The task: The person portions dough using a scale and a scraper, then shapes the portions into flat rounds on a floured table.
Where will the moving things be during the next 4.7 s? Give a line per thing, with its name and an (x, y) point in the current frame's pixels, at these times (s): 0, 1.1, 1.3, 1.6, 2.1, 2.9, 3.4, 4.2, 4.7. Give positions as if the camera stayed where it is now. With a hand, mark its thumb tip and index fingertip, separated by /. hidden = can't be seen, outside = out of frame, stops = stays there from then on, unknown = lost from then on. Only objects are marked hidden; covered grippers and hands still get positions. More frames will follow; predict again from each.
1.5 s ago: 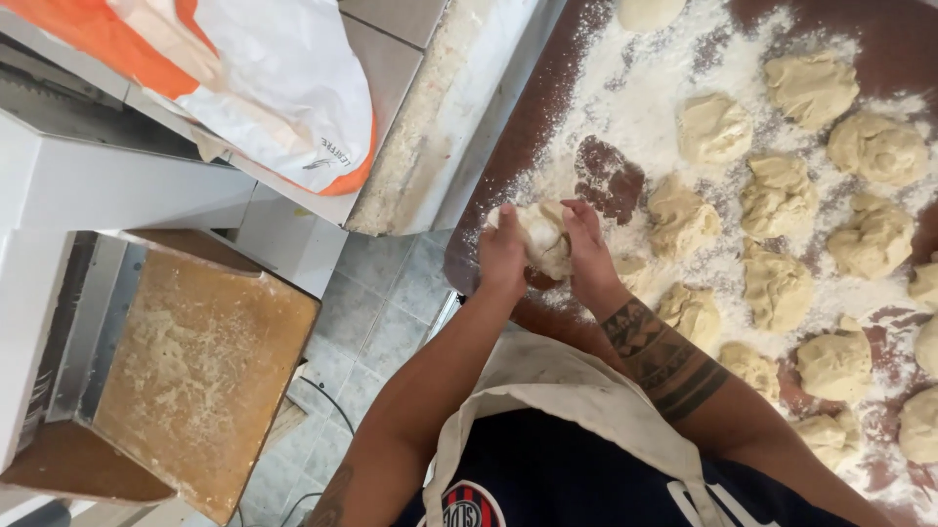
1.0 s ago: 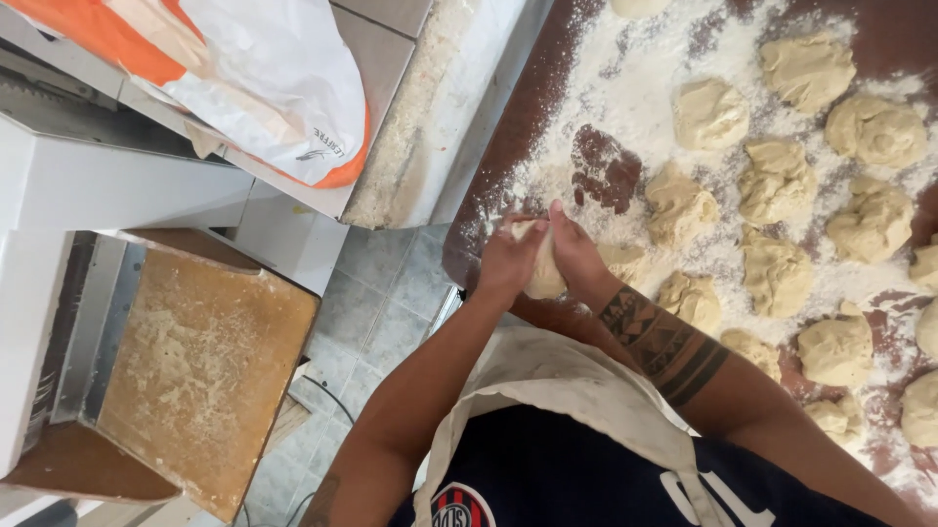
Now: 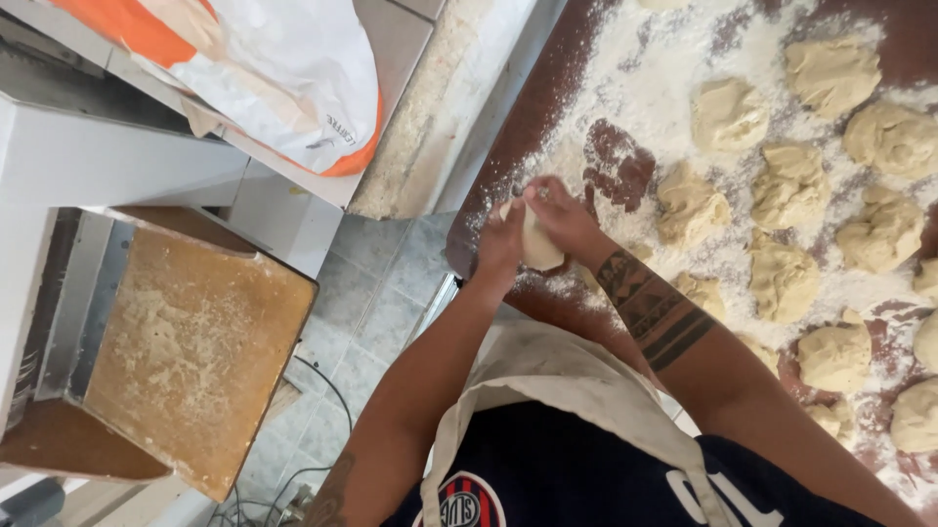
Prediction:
dough portion: (536, 239) (535, 242) (528, 249) (511, 250) (521, 246) (518, 244) (528, 251) stops
left hand: (517, 197)/(509, 202) (500, 203)/(502, 214) (476, 223)/(492, 223) (469, 213)/(509, 198) (473, 218)/(522, 207) (477, 213)/(522, 209) (477, 228)/(517, 220) (463, 228)/(500, 216) (472, 223)/(511, 227)
right hand: (522, 189)/(531, 183) (535, 239)/(541, 230) (513, 246)/(522, 238) (491, 262)/(501, 230) (499, 245)/(520, 239) (501, 244)/(517, 234) (514, 246)/(536, 246) (508, 244)/(530, 242) (507, 244)/(527, 245)

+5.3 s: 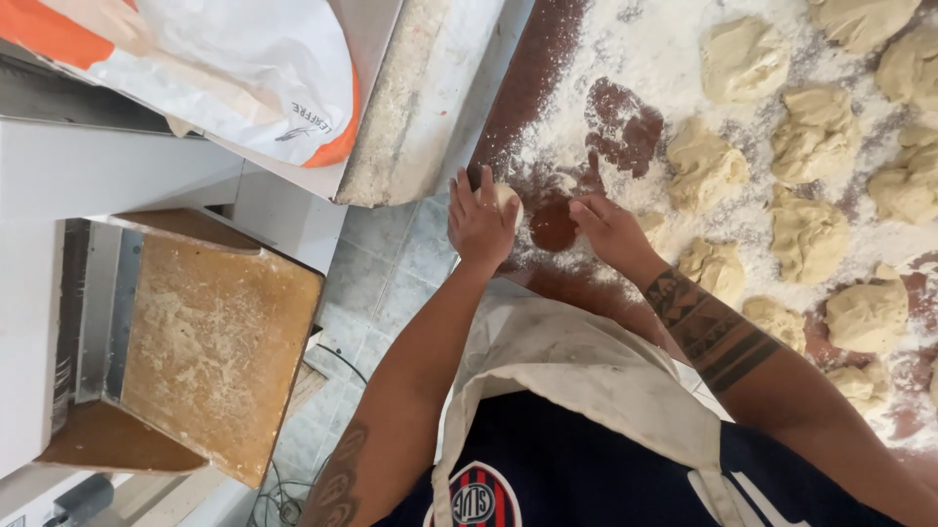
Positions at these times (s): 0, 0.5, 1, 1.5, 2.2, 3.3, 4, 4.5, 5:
dough portion: (500, 205) (517, 241) (578, 114) outside outside stops
dough portion: (744, 60) (744, 60) (744, 60) (744, 60) (732, 48) (511, 220) (521, 220) (523, 206) (520, 202)
left hand: (515, 197)/(485, 169) (529, 258)/(513, 227) (485, 148)/(482, 136) (468, 234)/(468, 229) (507, 236)/(508, 229) (505, 184)/(492, 196) (506, 188)/(501, 186) (502, 181)/(505, 190) (493, 177)/(501, 187)
right hand: (567, 204)/(567, 207) (561, 228)/(561, 226) (577, 98)/(588, 97) (569, 24)/outside (721, 37)/(728, 32) (536, 177)/(526, 177) (502, 185)/(497, 189) (526, 201)/(539, 191) (542, 170)/(536, 171)

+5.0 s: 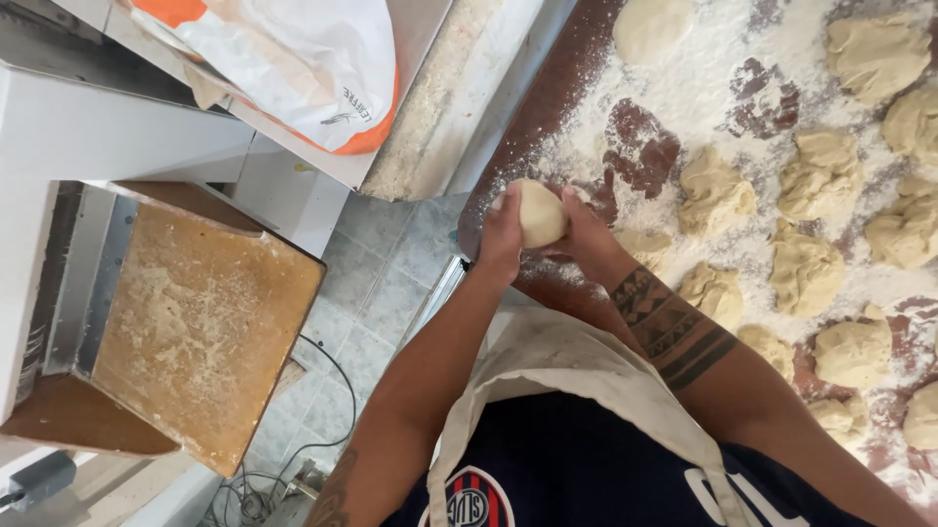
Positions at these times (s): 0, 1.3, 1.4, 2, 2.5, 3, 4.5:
dough portion: (538, 214) (553, 197) (550, 204) (559, 226) (542, 207) (524, 218) (530, 249)
left hand: (514, 188)/(517, 198) (531, 180)/(526, 181) (522, 175)/(533, 186) (539, 194)/(538, 190) (511, 183)/(525, 191) (503, 187)/(523, 204) (482, 209)/(529, 198)
right hand: (566, 185)/(555, 186) (551, 168)/(535, 170) (578, 159)/(553, 156) (536, 214)/(541, 211) (531, 202)/(539, 193) (532, 188)/(528, 185) (520, 239)/(539, 237)

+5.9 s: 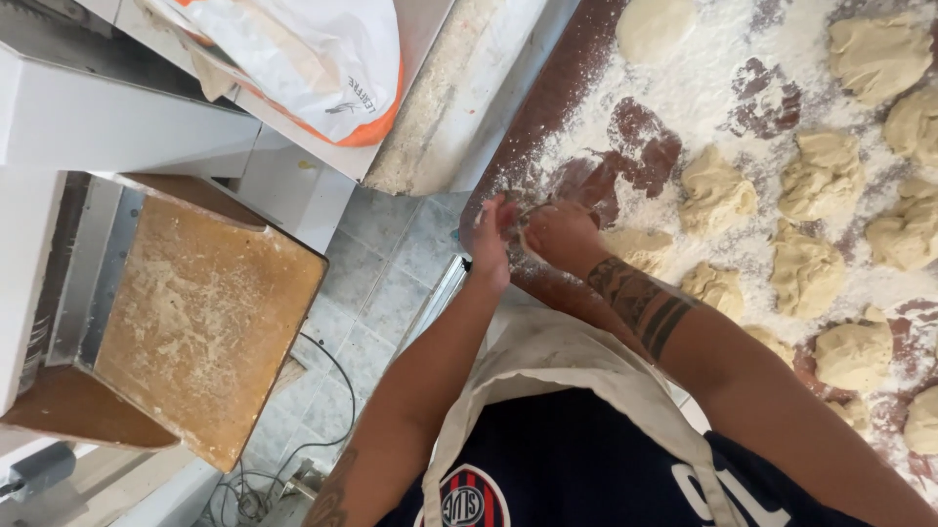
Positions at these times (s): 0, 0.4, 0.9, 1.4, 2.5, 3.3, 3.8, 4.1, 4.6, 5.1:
dough portion: (533, 234) (531, 237) (524, 238) (511, 243) (512, 240) (606, 105) stops
dough portion: (638, 253) (638, 253) (638, 253) (638, 253) (638, 253) (638, 253) (617, 239) (596, 240) (622, 253) (658, 266)
left hand: (486, 202)/(503, 194) (485, 216)/(501, 205) (485, 201)/(515, 196) (482, 219)/(502, 204) (535, 240)/(512, 220) (489, 246)/(480, 239) (533, 244)/(526, 232) (588, 221)/(579, 216) (618, 228)/(582, 203) (663, 226)/(636, 252)
right hand: (525, 231)/(540, 229) (518, 233)/(538, 237) (505, 239)/(522, 235) (513, 213)/(516, 226) (569, 250)/(575, 236) (631, 170)/(650, 152) (608, 236)/(617, 223) (631, 211)/(611, 212) (659, 221)/(638, 224) (672, 243)/(664, 230)

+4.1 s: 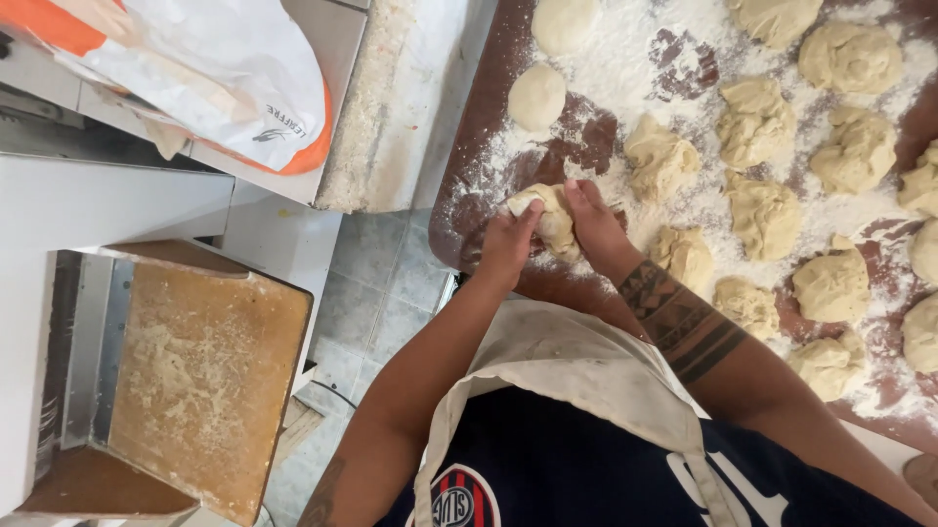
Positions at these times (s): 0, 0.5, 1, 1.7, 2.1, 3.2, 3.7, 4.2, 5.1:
dough portion: (545, 218) (570, 224) (598, 227) (574, 226) (563, 246) (537, 215) (544, 241) (539, 243) (518, 240)
left hand: (539, 204)/(535, 204) (560, 202)/(530, 189) (595, 189)/(586, 222) (562, 183)/(568, 200) (565, 209)/(555, 204) (512, 181)/(534, 195) (532, 203)/(530, 202) (512, 199)/(512, 199) (497, 205)/(525, 214)
right hand: (568, 183)/(556, 191) (601, 190)/(587, 198) (613, 205)/(607, 197) (630, 205)/(616, 190) (559, 229)/(564, 235) (565, 195)/(554, 177) (542, 182)/(530, 212) (525, 221)/(536, 223) (511, 238)/(525, 244)

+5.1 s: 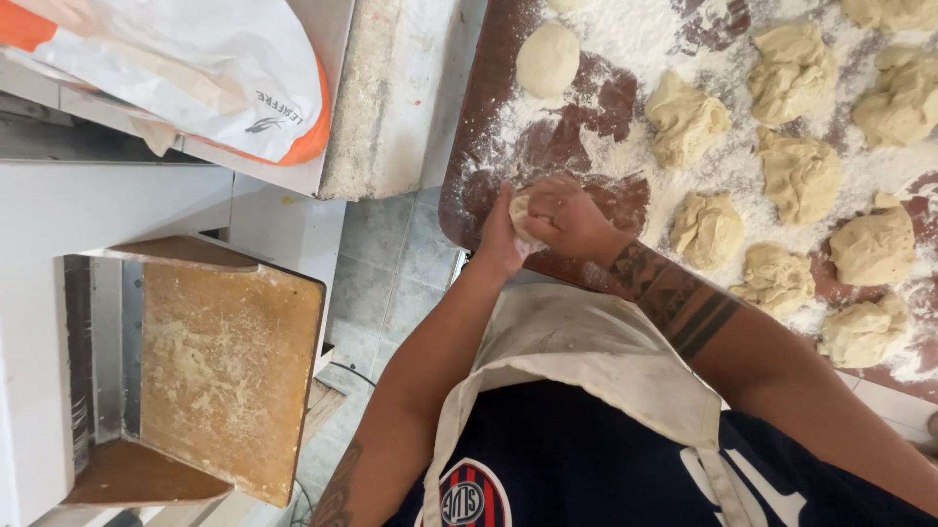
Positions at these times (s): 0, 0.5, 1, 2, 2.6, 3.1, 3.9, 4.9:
dough portion: (529, 218) (564, 219) (562, 222) (548, 220) (548, 218) (559, 187) (589, 132) (560, 181)
left hand: (505, 182)/(535, 189) (505, 178)/(542, 175) (517, 176)/(540, 177) (523, 183)/(546, 186) (511, 182)/(548, 176) (532, 155)/(576, 148) (544, 118)/(601, 111) (514, 151)/(521, 148)
right hand: (522, 217)/(537, 222) (549, 214)/(567, 218) (549, 217)/(566, 215) (533, 225)/(553, 221) (534, 215)/(551, 206) (537, 172)/(564, 177) (559, 118)/(586, 122) (546, 176)/(567, 177)

